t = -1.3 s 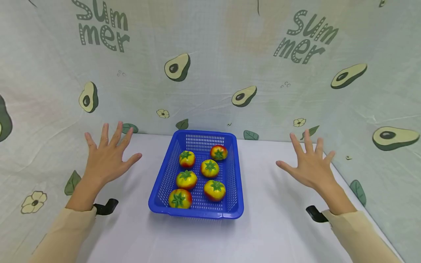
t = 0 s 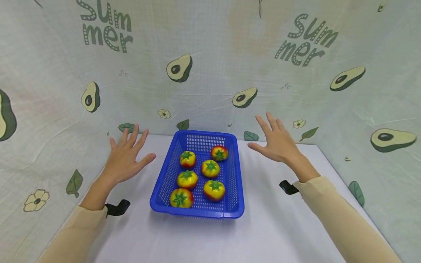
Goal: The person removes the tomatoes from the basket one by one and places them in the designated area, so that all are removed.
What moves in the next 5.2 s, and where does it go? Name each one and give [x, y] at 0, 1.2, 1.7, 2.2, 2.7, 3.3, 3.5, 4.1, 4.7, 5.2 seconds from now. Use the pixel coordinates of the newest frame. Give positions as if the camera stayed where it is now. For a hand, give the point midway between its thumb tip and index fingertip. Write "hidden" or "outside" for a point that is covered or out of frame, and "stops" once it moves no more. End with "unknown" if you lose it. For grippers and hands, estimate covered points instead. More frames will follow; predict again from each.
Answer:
left hand: [149, 143] [159, 150] [166, 161] [169, 169] [169, 171] stops
right hand: [256, 130] [223, 128] [212, 130] [204, 133] [195, 140] [189, 146] [189, 147] [186, 152] [184, 157] [183, 158]

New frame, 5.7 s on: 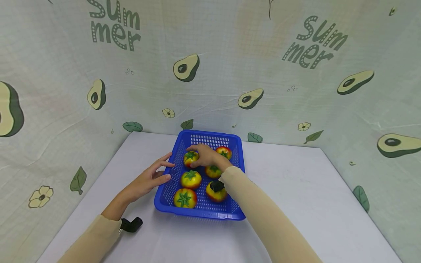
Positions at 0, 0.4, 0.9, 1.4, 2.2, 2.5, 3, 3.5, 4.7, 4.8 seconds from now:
yellow-red tomato with green stem: [191, 159] [192, 159] [192, 159] [193, 159] [202, 151] [208, 146] [219, 143] [236, 139] [259, 147] [260, 147]
right hand: [188, 159] [188, 160] [188, 161] [189, 161] [199, 150] [205, 146] [216, 142] [235, 139] [260, 146] [260, 147]

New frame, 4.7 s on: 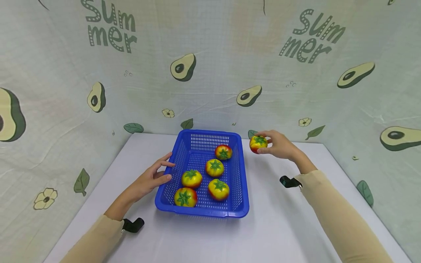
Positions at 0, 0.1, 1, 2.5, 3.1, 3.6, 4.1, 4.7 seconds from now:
yellow-red tomato with green stem: [259, 145] [259, 145] [260, 154] [258, 158] stops
right hand: [259, 144] [259, 144] [261, 154] [259, 157] [259, 158] [259, 157] [258, 157] [258, 151]

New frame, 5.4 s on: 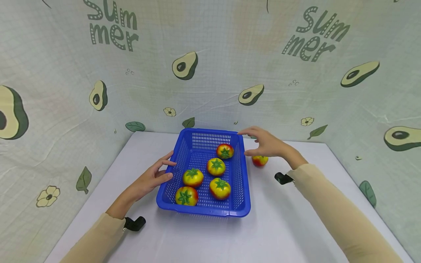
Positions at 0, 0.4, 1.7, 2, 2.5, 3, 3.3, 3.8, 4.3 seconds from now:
right hand: [244, 145] [235, 148] [223, 155] [223, 156] [221, 157] [219, 156] [218, 155] [217, 154] [217, 151]

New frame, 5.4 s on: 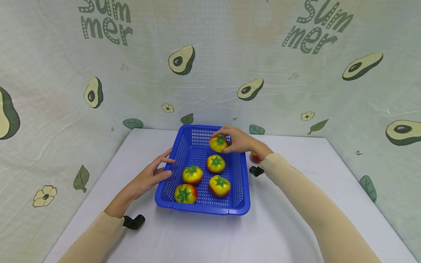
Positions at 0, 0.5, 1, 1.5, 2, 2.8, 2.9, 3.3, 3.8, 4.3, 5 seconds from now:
yellow-red tomato with green stem: [219, 144] [225, 141] [236, 139] [247, 139] [260, 141] [280, 144] [281, 145] [283, 148] [285, 151] [283, 153] [283, 156]
right hand: [218, 145] [225, 142] [236, 141] [247, 141] [261, 142] [281, 145] [282, 146] [285, 148] [286, 151] [285, 153] [284, 156]

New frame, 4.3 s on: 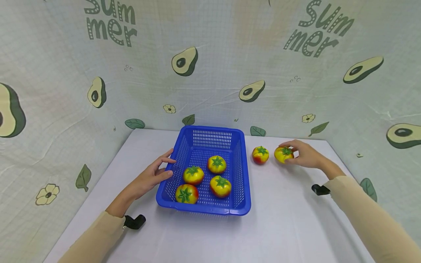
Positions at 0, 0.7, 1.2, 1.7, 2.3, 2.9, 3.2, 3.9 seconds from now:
right hand: [286, 155] [285, 158] [285, 158] [285, 159] [285, 158] [284, 157] [284, 153] [266, 149]

